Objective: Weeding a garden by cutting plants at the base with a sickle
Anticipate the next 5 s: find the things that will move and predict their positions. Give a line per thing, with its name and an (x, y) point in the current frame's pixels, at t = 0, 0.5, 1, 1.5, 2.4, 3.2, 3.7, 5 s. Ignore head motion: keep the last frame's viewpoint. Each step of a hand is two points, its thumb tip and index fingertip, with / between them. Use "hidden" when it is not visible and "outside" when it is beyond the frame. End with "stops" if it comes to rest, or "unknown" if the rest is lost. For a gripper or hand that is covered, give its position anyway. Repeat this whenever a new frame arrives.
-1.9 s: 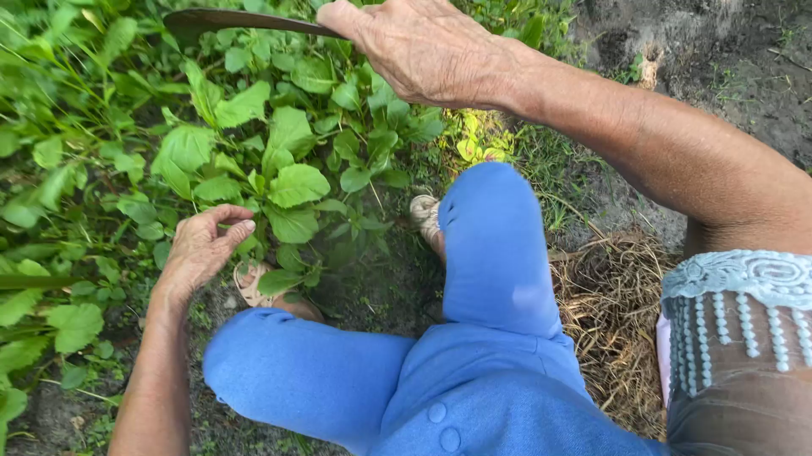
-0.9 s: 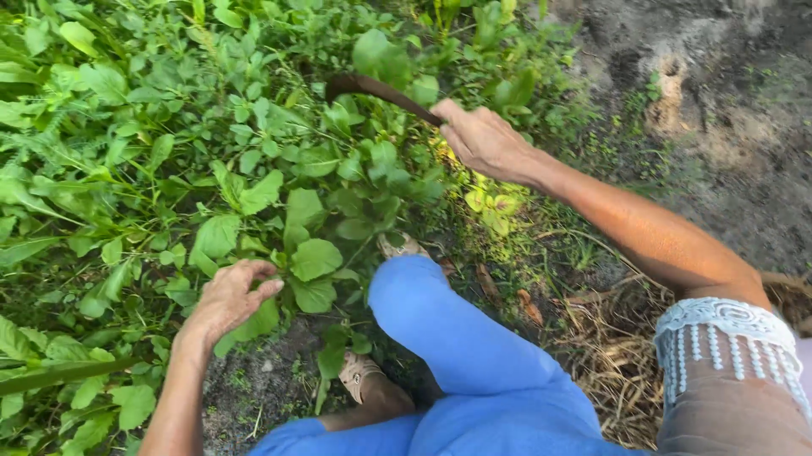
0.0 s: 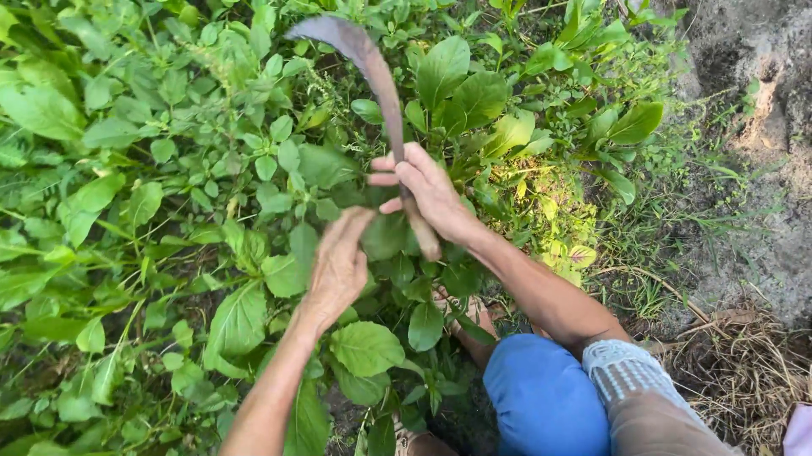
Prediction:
curved sickle with wooden handle: (393, 124) (470, 111) (470, 120) (460, 220) (443, 181) (441, 191) (436, 186) (481, 210)
bunch of green weeds with seed spikes: hidden hidden hidden (355, 179) (363, 140) (349, 127) (363, 120) (292, 75)
left hand: (358, 250)/(372, 209) (400, 229)/(424, 197) (441, 226)/(408, 195) (439, 230)/(412, 209) (401, 192)/(374, 182) (382, 165)/(350, 142) (396, 151)/(365, 132) (318, 90)/(312, 98)
right hand: (399, 163)/(387, 162) (469, 149)/(460, 145) (474, 165)/(463, 150) (494, 253)/(494, 242) (453, 205)/(459, 206) (451, 230)/(449, 224) (443, 213)/(437, 215) (494, 250)/(484, 258)

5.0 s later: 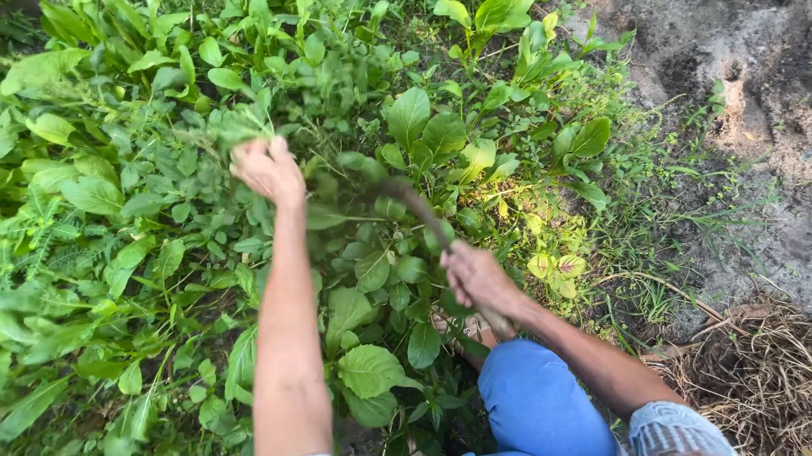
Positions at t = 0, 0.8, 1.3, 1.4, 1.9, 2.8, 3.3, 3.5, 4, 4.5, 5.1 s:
curved sickle with wooden handle: (435, 224) (391, 174) (372, 187) (376, 189) (380, 204) (389, 229) (430, 173) (416, 172) (376, 189) (402, 205) (360, 144)
bunch of green weeds with seed spikes: (244, 133) (317, 173) (305, 174) (307, 172) (317, 157) (296, 135) (217, 96) (228, 103) (306, 154) (266, 138) (277, 148)
left hand: (276, 139)/(271, 147) (337, 174)/(340, 184) (313, 179)/(316, 185) (316, 177)/(324, 178) (344, 164)/(339, 149) (297, 141)/(303, 145) (231, 84)/(243, 96) (246, 95)/(269, 100) (318, 160)/(317, 175) (287, 152)/(278, 140) (297, 154)/(285, 153)
right hand: (453, 259)/(445, 268) (391, 199)/(390, 158) (375, 208)/(369, 169) (377, 209)/(373, 168) (380, 221)/(376, 178) (416, 259)/(390, 220) (437, 214)/(438, 160) (423, 204)/(417, 150) (385, 212)/(371, 175) (431, 241)/(398, 191) (357, 157)/(355, 129)

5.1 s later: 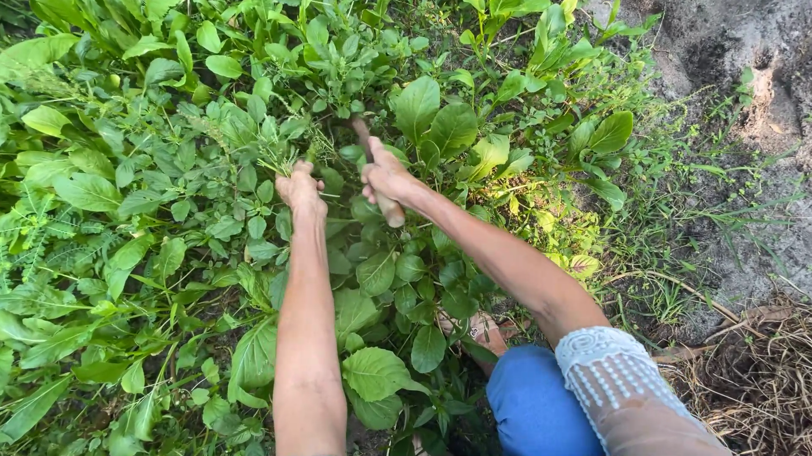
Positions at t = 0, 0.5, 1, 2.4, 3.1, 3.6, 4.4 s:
curved sickle with wooden handle: (370, 155) (394, 207) (390, 220) (428, 151) (418, 150) (406, 174) (435, 175)
bunch of green weeds with seed spikes: (285, 157) (325, 160) (332, 164) (276, 145) (344, 133) (353, 137) (258, 122)
left hand: (306, 161)/(293, 160) (342, 173)/(308, 168) (335, 183)/(333, 176) (304, 139)/(288, 139) (363, 140)/(358, 143) (372, 148)/(362, 138) (279, 126)/(270, 122)
right hand: (367, 168)/(366, 138) (400, 232)/(393, 193) (395, 240)/(385, 200) (417, 175)/(433, 138) (423, 195)/(427, 138) (418, 208)/(412, 162) (442, 211)/(435, 155)

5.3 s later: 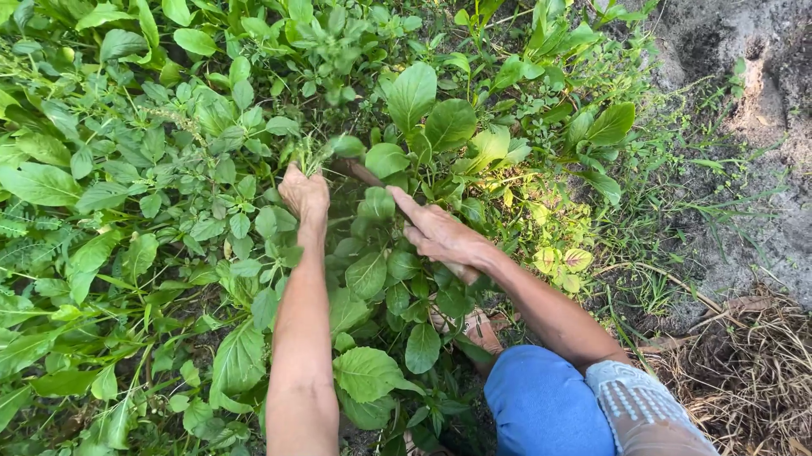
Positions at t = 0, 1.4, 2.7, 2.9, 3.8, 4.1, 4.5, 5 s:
curved sickle with wooden handle: (396, 200) (443, 195) (277, 238) (273, 255) (362, 278) (380, 218) (355, 212) (323, 229)
bunch of green weeds with seed spikes: hidden hidden (193, 203) (195, 221) outside (64, 269) (99, 283) (229, 222)
left hand: (320, 170)/(304, 166) (165, 157)/(170, 169) (181, 208)/(166, 207) (184, 225)/(173, 221) (42, 203)/(20, 223) (93, 250)/(98, 247) (139, 268)/(132, 275) (246, 227)/(231, 218)
right hand: (415, 233)/(395, 182) (453, 243)/(448, 202) (295, 263)/(275, 223) (289, 276)/(262, 231) (391, 301)/(376, 295) (404, 257)/(382, 204) (371, 252)/(355, 198) (340, 258)/(318, 211)

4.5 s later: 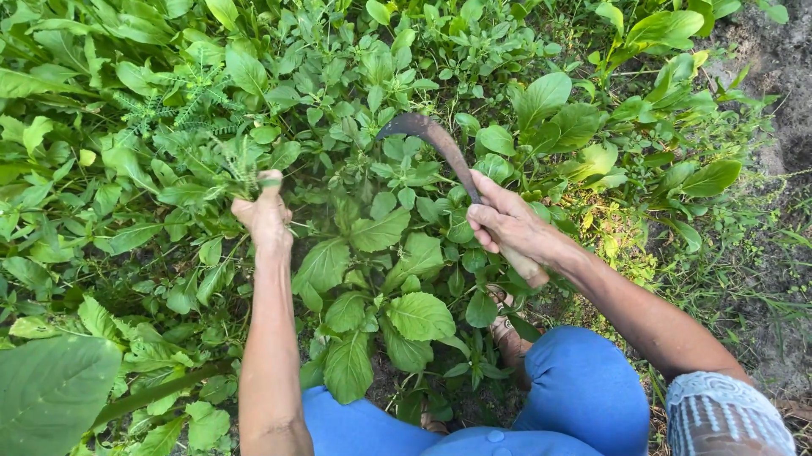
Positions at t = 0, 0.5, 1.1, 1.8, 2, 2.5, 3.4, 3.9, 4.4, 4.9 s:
curved sickle with wooden handle: (464, 176) (424, 188) (399, 189) (375, 243) (379, 239) (388, 244) (444, 258) (420, 258) (425, 254) (418, 280)
bunch of green weeds with seed spikes: (241, 175) (345, 164) (295, 197) (316, 187) (302, 180) (300, 168) (307, 226) (350, 286) (342, 264) (336, 260)
left hand: (271, 174)/(263, 178) (357, 173)/(348, 161) (311, 192)/(301, 181) (310, 174)/(304, 186) (310, 175)/(304, 177) (304, 172)/(307, 169) (331, 229)/(332, 241) (367, 287)/(366, 285) (361, 263)/(345, 265) (349, 254)/(351, 251)
right hand: (470, 210)/(465, 167) (431, 216)/(424, 174) (406, 219)/(399, 174) (391, 266)/(377, 232) (394, 263)/(382, 229) (401, 260)/(407, 254) (472, 274)/(473, 255) (427, 256)/(459, 288) (432, 255)/(461, 290) (426, 281)/(461, 306)

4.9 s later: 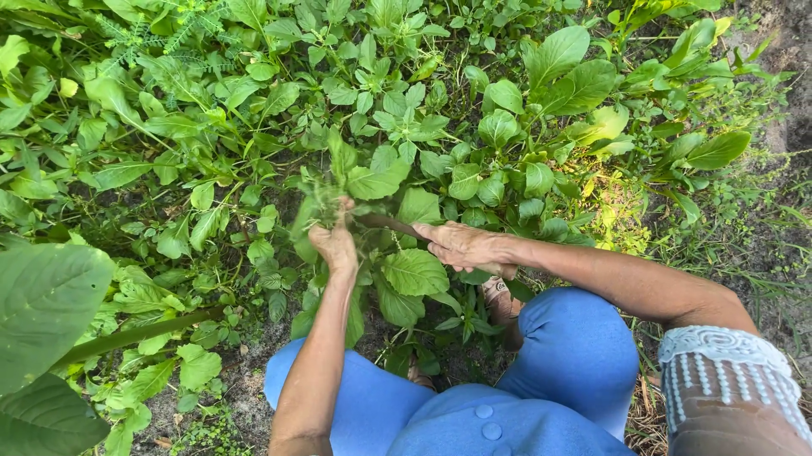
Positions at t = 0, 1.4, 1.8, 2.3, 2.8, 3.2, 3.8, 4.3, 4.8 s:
curved sickle with wooden handle: (409, 229) (479, 213) (495, 196) (492, 229) (469, 186) (422, 214) (496, 200) (470, 200) (384, 285)
bunch of green weeds with seed spikes: (326, 205) (194, 167) (387, 218) (383, 188) (349, 172) (345, 168) (224, 134) (173, 186) (275, 260)
left hand: (340, 201)/(342, 198) (224, 146)/(215, 164) (383, 233)/(385, 204) (386, 195)/(387, 184) (356, 176)/(364, 169) (351, 183)/(344, 162) (250, 129)/(245, 133) (206, 190)/(196, 203) (291, 277)/(286, 267)
right hand: (417, 230)/(449, 257) (503, 235)/(480, 208) (510, 222)/(489, 193) (513, 243)/(504, 237) (472, 201)/(455, 185) (430, 225)/(420, 204) (514, 223)/(495, 193) (490, 234)/(468, 200) (400, 293)/(403, 289)

